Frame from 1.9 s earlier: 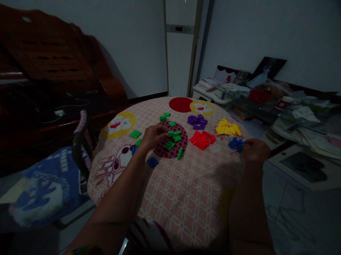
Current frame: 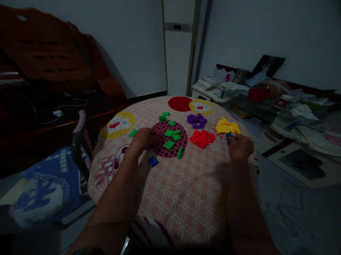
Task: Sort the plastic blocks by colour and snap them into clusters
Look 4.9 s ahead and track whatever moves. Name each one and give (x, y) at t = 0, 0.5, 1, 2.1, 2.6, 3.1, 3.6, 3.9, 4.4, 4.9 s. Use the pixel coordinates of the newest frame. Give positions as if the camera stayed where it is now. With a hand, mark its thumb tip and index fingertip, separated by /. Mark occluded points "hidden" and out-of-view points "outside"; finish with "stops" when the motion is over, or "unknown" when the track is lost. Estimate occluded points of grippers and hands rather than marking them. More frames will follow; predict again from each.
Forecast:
blue plastic block: (230, 137) (232, 144) hidden hidden hidden hidden hidden hidden hidden hidden
blue plastic block: (144, 146) (144, 146) (144, 146) (183, 138) (212, 134) (228, 141) hidden hidden hidden hidden
blue plastic block: (135, 151) (135, 151) (135, 151) (135, 151) (135, 151) (135, 151) (135, 151) (139, 153) (157, 136) (190, 135)
right hand: (231, 139)/(232, 139) (233, 145)/(234, 146) (219, 137)/(219, 137) (186, 142)/(184, 137) (213, 135)/(213, 135) (229, 142)/(230, 142) (219, 136)/(221, 137) (214, 136)/(214, 137) (194, 141)/(194, 142) (191, 138)/(191, 140)

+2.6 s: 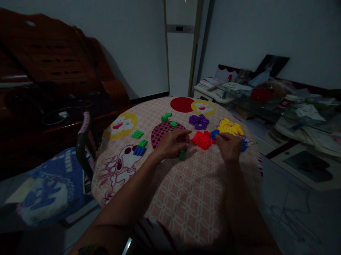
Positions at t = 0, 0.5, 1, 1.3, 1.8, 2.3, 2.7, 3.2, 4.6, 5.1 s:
blue plastic block: (215, 135) (231, 142) hidden hidden hidden hidden hidden hidden hidden hidden
blue plastic block: (139, 150) (139, 150) (139, 150) (143, 153) (160, 137) (192, 136) (239, 132) hidden hidden hidden
blue plastic block: (155, 163) (155, 163) (155, 163) (155, 163) (155, 163) (155, 163) (155, 163) (155, 163) (157, 164) (214, 149)
left hand: (189, 145)/(193, 134) (177, 138)/(179, 129) unknown
right hand: (216, 136)/(215, 136) (232, 143)/(233, 143) (222, 137)/(223, 138) (216, 137)/(217, 138) (197, 142)/(196, 143) (193, 139)/(193, 141) (239, 136)/(240, 137) (252, 155)/(248, 151) (154, 169)/(155, 164) (214, 149)/(213, 151)

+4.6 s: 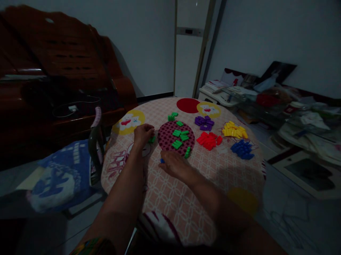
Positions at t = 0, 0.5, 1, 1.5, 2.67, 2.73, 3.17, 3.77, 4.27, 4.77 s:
blue plastic block: (163, 161) (219, 150) (237, 151) hidden hidden hidden hidden hidden hidden hidden
green plastic block: (188, 152) (188, 152) (188, 152) (188, 152) (187, 155) (185, 154) (177, 149) (168, 142) stops
left hand: (154, 131)/(154, 129) (153, 129)/(153, 127) (153, 129)/(154, 128) (153, 129)/(154, 127) (192, 148)/(192, 148) (193, 155)/(194, 153) (184, 134)/(186, 132) (195, 132)/(199, 128) (194, 133)/(197, 126) (191, 130)/(193, 122)
right hand: (160, 166)/(161, 161) (219, 150)/(218, 152) (237, 152)/(238, 153) (228, 135)/(226, 137) (215, 130)/(214, 130) (216, 129)/(215, 128) (207, 117)/(206, 116) (208, 120)/(206, 120) (204, 119)/(204, 118) (206, 120)/(204, 118)

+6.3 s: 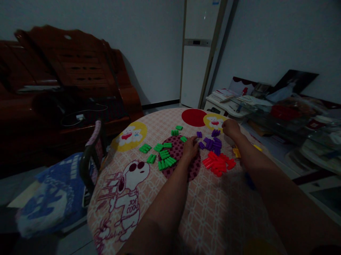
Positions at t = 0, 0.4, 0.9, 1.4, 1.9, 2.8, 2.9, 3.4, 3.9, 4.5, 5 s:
purple plastic block: (199, 135) (199, 135) (199, 135) (199, 135) (199, 133) (215, 133) (214, 133) (214, 134) hidden hidden hidden
purple plastic block: hidden hidden hidden hidden hidden hidden hidden (216, 143) (211, 141) (205, 138) (203, 139)
left hand: (196, 144)/(198, 137) (197, 145)/(198, 137) (197, 145)/(199, 138) (196, 145)/(198, 138) (194, 142)/(197, 136) (195, 143)/(197, 138) (195, 143)/(197, 138) (195, 143)/(198, 139) (195, 143)/(198, 139) (203, 138)/(203, 139) (202, 138)/(201, 142)
right hand: (223, 130)/(221, 128) (219, 139)/(219, 139) (223, 135)/(222, 133) (224, 132)/(222, 130) (199, 136)/(196, 133) (220, 137)/(218, 135) (217, 135)/(215, 134) (216, 134)/(214, 133) (207, 149)/(210, 146) (205, 137)/(204, 137) (202, 137)/(204, 139)

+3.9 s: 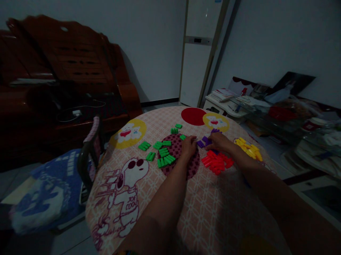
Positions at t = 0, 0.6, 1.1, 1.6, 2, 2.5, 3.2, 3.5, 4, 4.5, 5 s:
purple plastic block: (210, 140) (204, 137) (202, 137) (223, 135) (219, 134) hidden hidden hidden hidden hidden hidden
left hand: (194, 142)/(197, 138) (202, 137)/(202, 138) (202, 137)/(200, 140) (198, 141)/(199, 138) (197, 141)/(199, 138) unknown
right hand: (206, 148)/(209, 145) (205, 136)/(204, 136) (201, 136)/(204, 138) (225, 135)/(224, 134) (223, 135)/(220, 133) (219, 140)/(219, 140) (221, 140)/(225, 141) (219, 139)/(221, 137) (224, 141)/(225, 142) (223, 140)/(223, 140) (215, 144)/(220, 144)

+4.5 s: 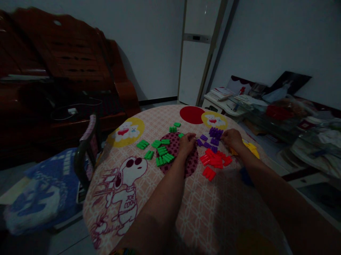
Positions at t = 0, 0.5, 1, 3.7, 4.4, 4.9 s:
right hand: (222, 138)/(221, 139) (213, 142)/(219, 143) (215, 139)/(216, 142) (206, 146)/(205, 142) (210, 136)/(208, 136) (205, 136)/(202, 136)

